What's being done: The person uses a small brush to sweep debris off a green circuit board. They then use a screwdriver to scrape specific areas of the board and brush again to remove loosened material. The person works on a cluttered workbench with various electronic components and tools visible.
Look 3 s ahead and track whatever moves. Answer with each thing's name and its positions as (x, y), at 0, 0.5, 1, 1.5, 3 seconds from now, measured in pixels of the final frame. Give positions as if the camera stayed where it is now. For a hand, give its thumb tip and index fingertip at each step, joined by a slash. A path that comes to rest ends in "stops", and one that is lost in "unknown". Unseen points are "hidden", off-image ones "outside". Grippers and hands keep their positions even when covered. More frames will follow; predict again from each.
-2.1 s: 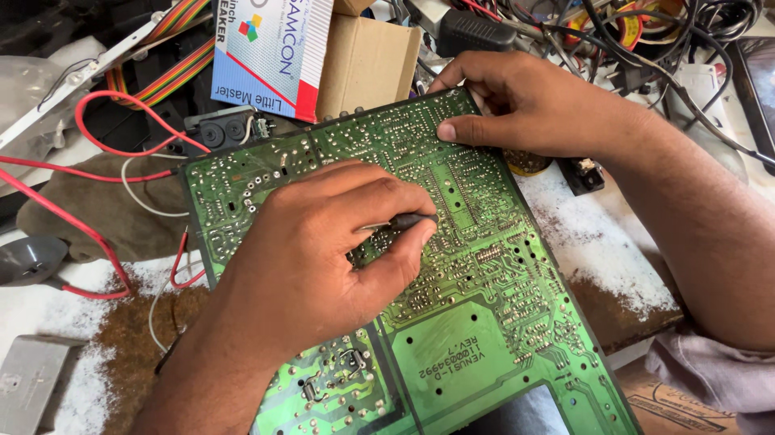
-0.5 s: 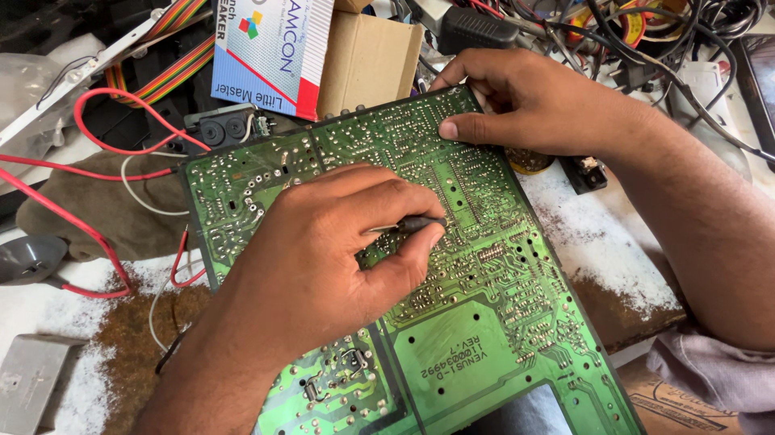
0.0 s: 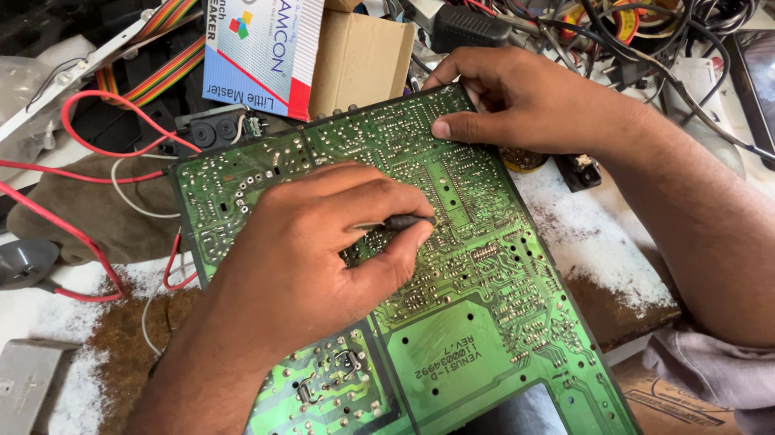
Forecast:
black and yellow scraper tool: (407, 222) (412, 225) (401, 227) (405, 223) (306, 247)
large green circuit board: (395, 283) (398, 283) (398, 283) (398, 280) (343, 417)
left hand: (422, 239)/(418, 216) (426, 240)/(422, 219) (417, 240)/(413, 217) (423, 239)/(419, 217) (342, 259)/(337, 231)
right hand: (441, 134)/(432, 90) (441, 135)/(432, 90) (441, 137)/(431, 88) (442, 134)/(433, 90) (631, 428)/(627, 401)

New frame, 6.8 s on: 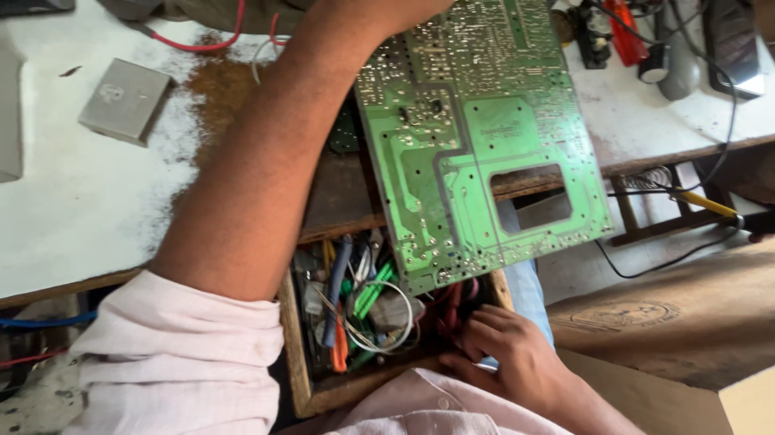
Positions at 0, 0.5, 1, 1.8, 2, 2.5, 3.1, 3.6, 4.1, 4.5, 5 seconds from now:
red-handled paintbrush: hidden hidden hidden hidden hidden (320, 297) (424, 298) (487, 304) outside outside outside
large green circuit board: hidden hidden hidden (480, 120) (481, 119) (476, 118) (473, 119) (477, 116) (487, 122) (494, 106) (496, 74)
right hand: (448, 355)/(477, 351) (444, 335)/(457, 321) (315, 313)/(294, 264) (343, 244)/(326, 224) (346, 245)/(325, 225) (346, 377)/(320, 359) (470, 330)/(459, 304) (482, 367)/(468, 350) outside outside outside

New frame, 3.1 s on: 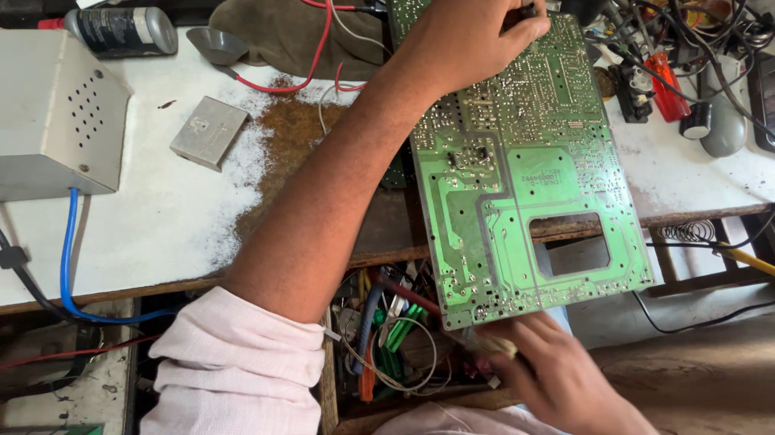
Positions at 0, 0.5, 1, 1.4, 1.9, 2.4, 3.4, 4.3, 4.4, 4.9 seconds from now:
black and yellow scraper tool: (521, 14) (519, 17) (525, 32) (495, 51) outside outside outside outside outside outside
red-handled paintbrush: (458, 329) (522, 338) outside outside outside (602, 2) outside outside outside (607, 53)
large green circuit board: (511, 161) (516, 159) (526, 165) (533, 152) (535, 123) (542, 125) (553, 106) stops
left hand: (543, 24)/(530, 21) (547, 25)/(539, 20) (554, 41)/(549, 35) (508, 53)/(507, 47) outside outside outside outside outside outside
right hand: (504, 364)/(492, 338) (516, 402)/(502, 384) outside (608, 8)/outside outside (584, 27)/outside outside outside outside (592, 68)/(578, 79)

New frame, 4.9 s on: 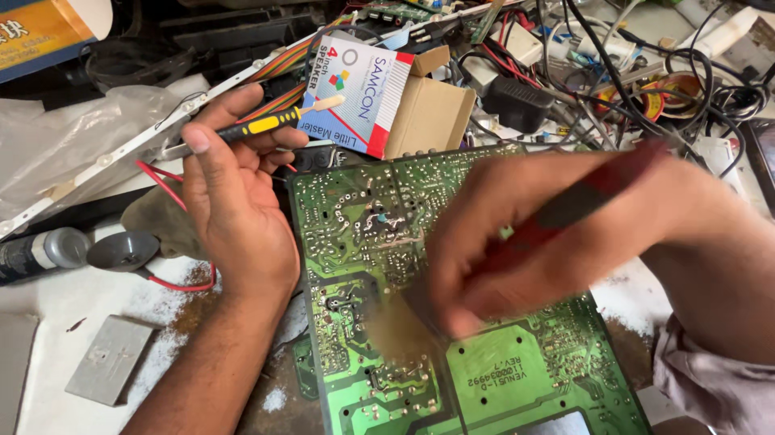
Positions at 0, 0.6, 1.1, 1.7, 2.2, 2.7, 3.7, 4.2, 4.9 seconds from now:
black and yellow scraper tool: (254, 126) (262, 128) (311, 174) (342, 209) (344, 197) stops
red-handled paintbrush: (490, 266) (508, 128) (532, 75) (548, 198) (513, 228) (499, 190) (537, 135) (526, 152) (475, 184)
left hand: (189, 135)/(256, 106) (202, 136)/(267, 112) (272, 156)/(328, 169) (326, 181)/(358, 193) (332, 172)/(362, 184) (330, 172)/(360, 187) (330, 170)/(361, 190) (328, 165)/(361, 191) (322, 164)/(357, 189)
right hand: (472, 295)/(462, 302) (483, 157)/(473, 160) (498, 108)/(496, 112) (488, 226)/(490, 236) (475, 241)/(470, 236) (451, 205)/(477, 200) (481, 171)/(513, 184) (478, 180)/(518, 183) (456, 213)/(536, 204)

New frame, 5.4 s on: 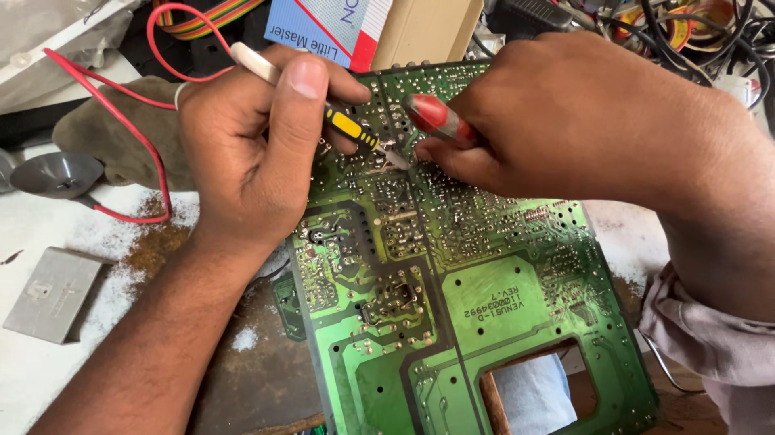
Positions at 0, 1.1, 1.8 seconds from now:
black and yellow scraper tool: (327, 114) (326, 117) (314, 96)
red-handled paintbrush: (454, 130) (569, 48) (474, 222)
left hand: (307, 63)/(351, 102) (308, 68)/(343, 116) (287, 57)/(341, 83)
right hand: (438, 160)/(515, 152) (506, 99)/(483, 109) (490, 282)/(419, 252)

